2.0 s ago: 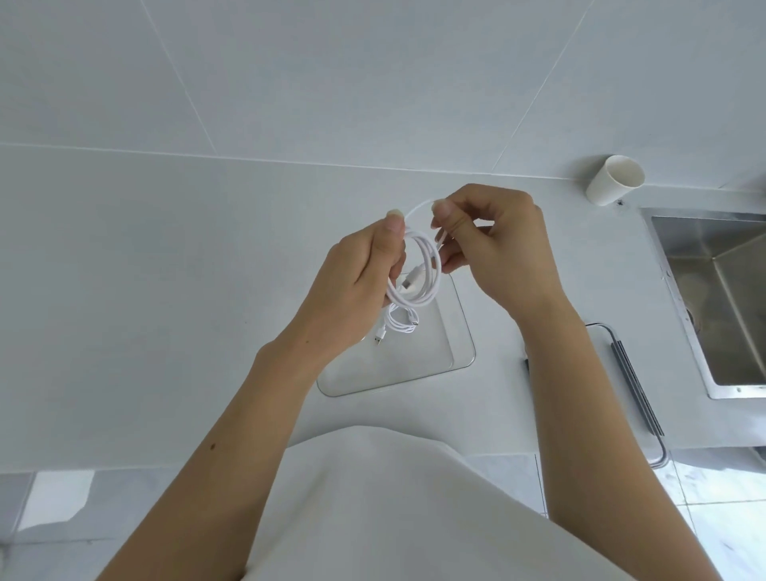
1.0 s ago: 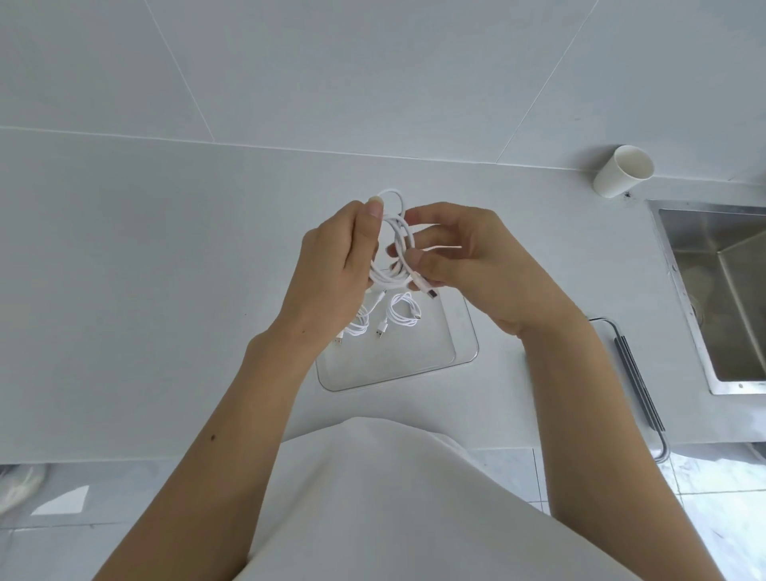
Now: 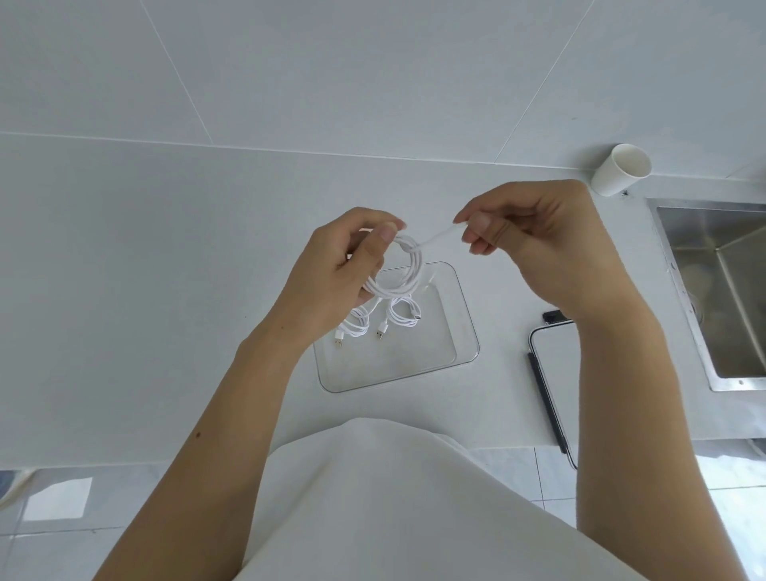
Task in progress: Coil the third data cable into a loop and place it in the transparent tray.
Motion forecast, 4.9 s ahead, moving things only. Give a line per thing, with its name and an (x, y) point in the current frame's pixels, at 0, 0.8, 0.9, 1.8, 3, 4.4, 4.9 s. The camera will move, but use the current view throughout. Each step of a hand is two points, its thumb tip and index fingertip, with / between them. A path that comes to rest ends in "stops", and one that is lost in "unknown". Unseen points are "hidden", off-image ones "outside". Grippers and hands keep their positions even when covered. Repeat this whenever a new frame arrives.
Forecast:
white coiled data cable: (394, 264) (408, 249) (411, 248) (405, 250) (376, 266) (363, 353) (360, 360)
left hand: (388, 225)/(406, 238) (391, 215)/(407, 226) (393, 215)/(405, 224) (395, 218)/(397, 224) (364, 242)/(370, 247) (350, 354)/(353, 343) (356, 354)/(359, 358)
right hand: (476, 218)/(460, 221) (434, 221)/(425, 227) (437, 220)/(427, 229) (411, 238)/(392, 226) (403, 263)/(404, 264) (381, 351)/(384, 347) (387, 363)/(384, 365)

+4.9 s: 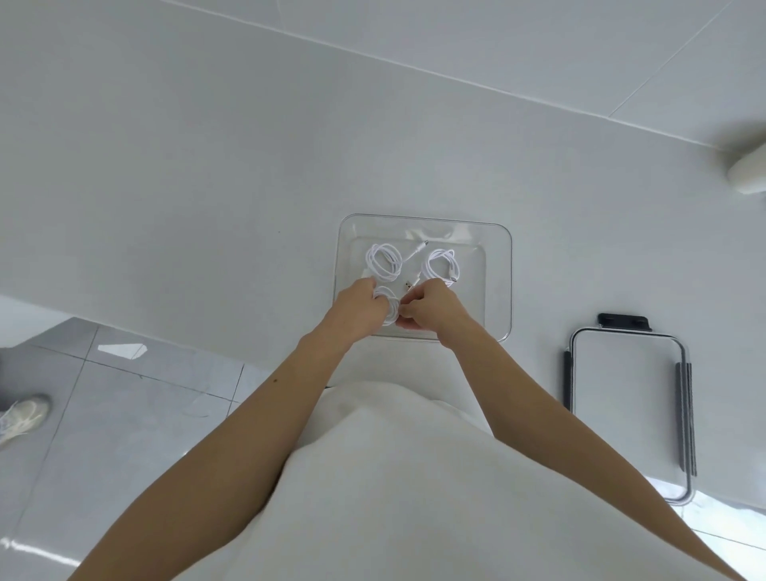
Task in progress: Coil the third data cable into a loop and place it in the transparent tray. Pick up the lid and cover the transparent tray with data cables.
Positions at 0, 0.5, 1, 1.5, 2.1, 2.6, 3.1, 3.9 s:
clear lid with black latches: (630, 411) (630, 411) (630, 411) (630, 411) (633, 416) (623, 409) (621, 408) (621, 398)
left hand: (377, 299)/(380, 304) (382, 294)/(387, 275) (502, 321)/(516, 314) (578, 400)/(573, 366) (594, 406)/(574, 400) (572, 396)/(576, 402) (547, 394)/(546, 376) (526, 370)/(539, 368)
right hand: (408, 317)/(404, 318) (423, 301)/(416, 295) (554, 352)/(559, 332) (635, 449)/(675, 433) (682, 442)/(700, 432) (685, 432)/(677, 421) (689, 433)/(675, 424) (722, 427)/(741, 404)

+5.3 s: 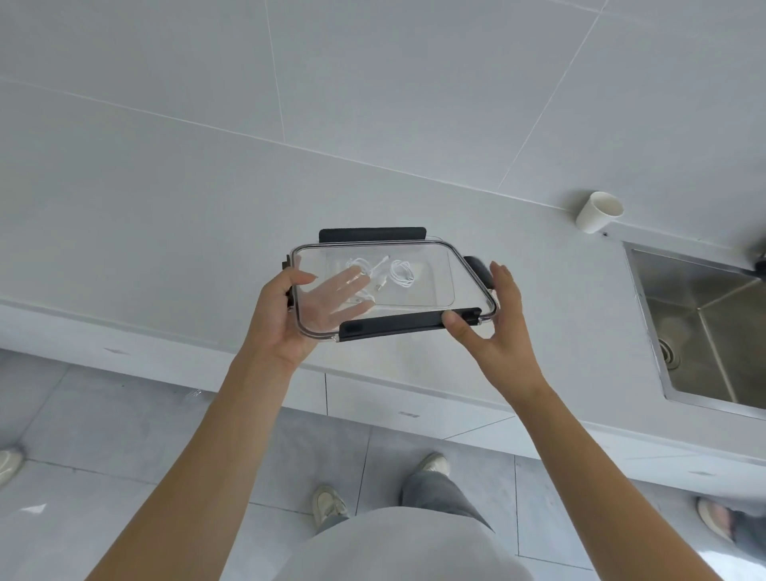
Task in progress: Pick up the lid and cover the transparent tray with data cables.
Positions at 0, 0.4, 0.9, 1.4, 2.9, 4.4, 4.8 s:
clear lid with black latches: (390, 286) (401, 267) (423, 253) (407, 252) (394, 263) stops
left hand: (323, 286)/(313, 281) (341, 275)/(330, 250) (368, 266)/(357, 233) (350, 250)/(348, 232) (330, 258)/(327, 239) (380, 266)/(365, 236) (390, 279)/(363, 242)
right hand: (442, 315)/(487, 267) (448, 309)/(486, 267) (464, 290)/(495, 251) (445, 290)/(472, 254) (422, 309)/(459, 271) (417, 272)/(440, 243) (415, 272)/(449, 252)

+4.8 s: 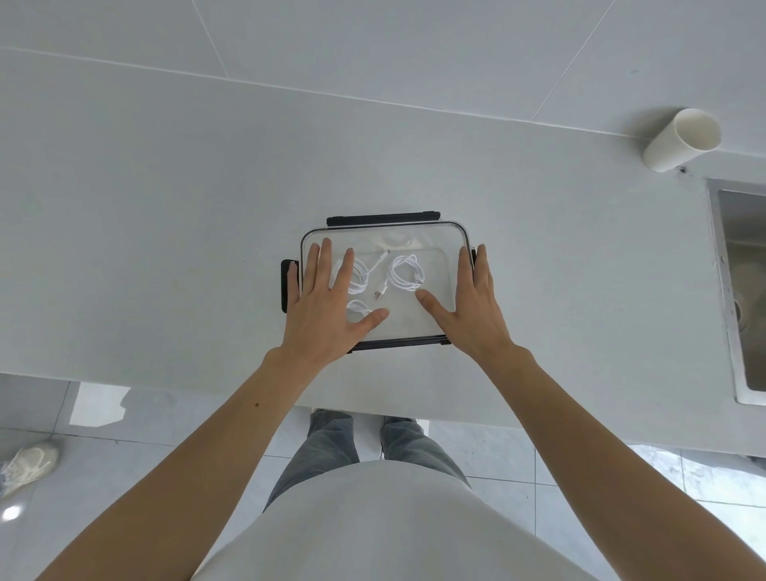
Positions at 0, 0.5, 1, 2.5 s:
left hand: (386, 308)/(346, 250) (385, 307)/(344, 248) (390, 323)/(354, 253) (381, 350)/(362, 269)
right hand: (419, 290)/(465, 248) (419, 289)/(460, 241) (419, 290)/(449, 244) (398, 263)/(410, 220)

